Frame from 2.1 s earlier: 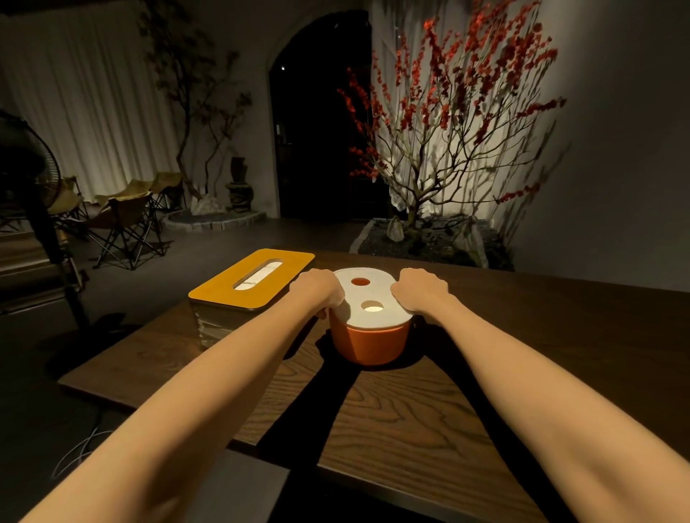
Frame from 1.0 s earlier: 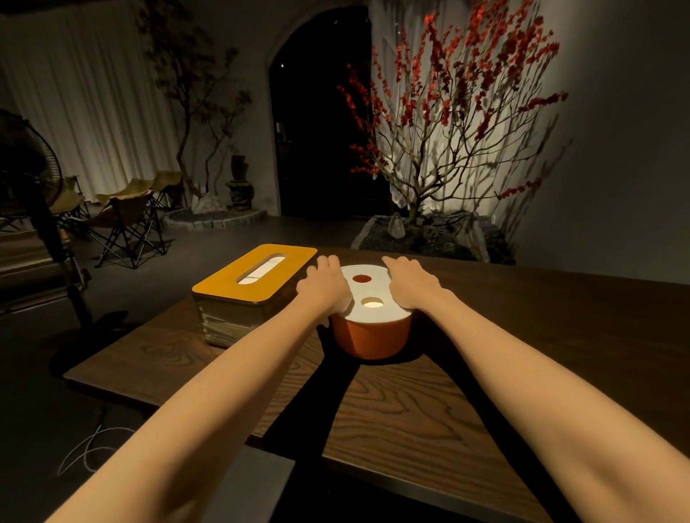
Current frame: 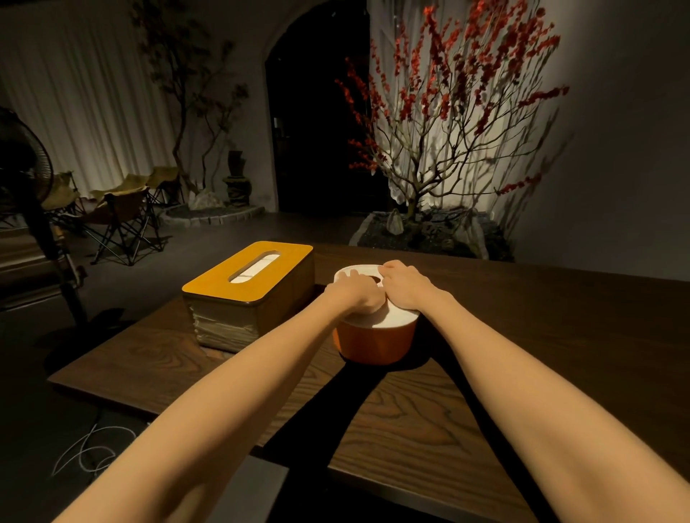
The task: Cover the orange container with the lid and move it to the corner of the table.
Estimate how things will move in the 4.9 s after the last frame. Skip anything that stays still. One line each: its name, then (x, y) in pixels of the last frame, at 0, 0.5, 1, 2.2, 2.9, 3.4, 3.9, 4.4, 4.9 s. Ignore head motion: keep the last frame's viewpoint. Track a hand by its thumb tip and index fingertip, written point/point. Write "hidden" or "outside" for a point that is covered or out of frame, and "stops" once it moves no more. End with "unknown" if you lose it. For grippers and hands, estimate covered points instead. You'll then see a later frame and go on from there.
orange oval container: (375, 340) (384, 343) (394, 337) (417, 332) (450, 326) (639, 322) outside outside outside
white oval lid with two holes: (374, 298) (386, 298) (397, 295) (418, 296) (448, 290) (644, 284) outside outside outside
left hand: (377, 288)/(359, 284) (384, 298)/(375, 300) (388, 284)/(375, 285) (360, 275)/(354, 273) (391, 288)/(375, 281) (600, 294)/(554, 272) outside outside outside
right hand: (387, 278)/(379, 271) (403, 285)/(397, 272) (410, 283)/(422, 273) (455, 280)/(460, 287) (497, 297)/(512, 298) outside outside outside outside

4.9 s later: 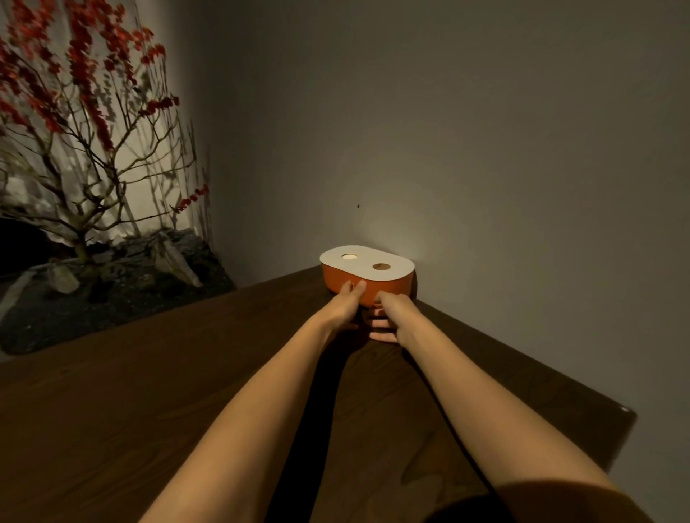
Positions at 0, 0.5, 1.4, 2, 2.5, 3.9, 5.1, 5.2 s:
orange oval container: (367, 284) (368, 299) stops
clear tissue box with yellow top: hidden hidden hidden hidden hidden outside (190, 370) (246, 372)
left hand: (363, 281)/(348, 278) (328, 295)/(342, 307) outside unknown
right hand: (371, 298)/(379, 299) (357, 303)/(345, 303) outside outside unknown

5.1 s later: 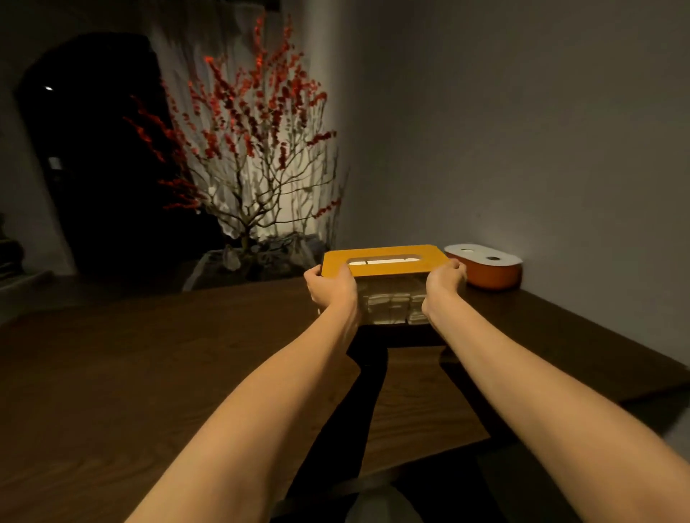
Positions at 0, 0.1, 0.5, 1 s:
clear tissue box with yellow top: (386, 283) (420, 284) (529, 302) (568, 310)
left hand: (343, 263)/(323, 267) (376, 263)/(358, 267) (480, 278)/(458, 278) (526, 282)/(483, 278)

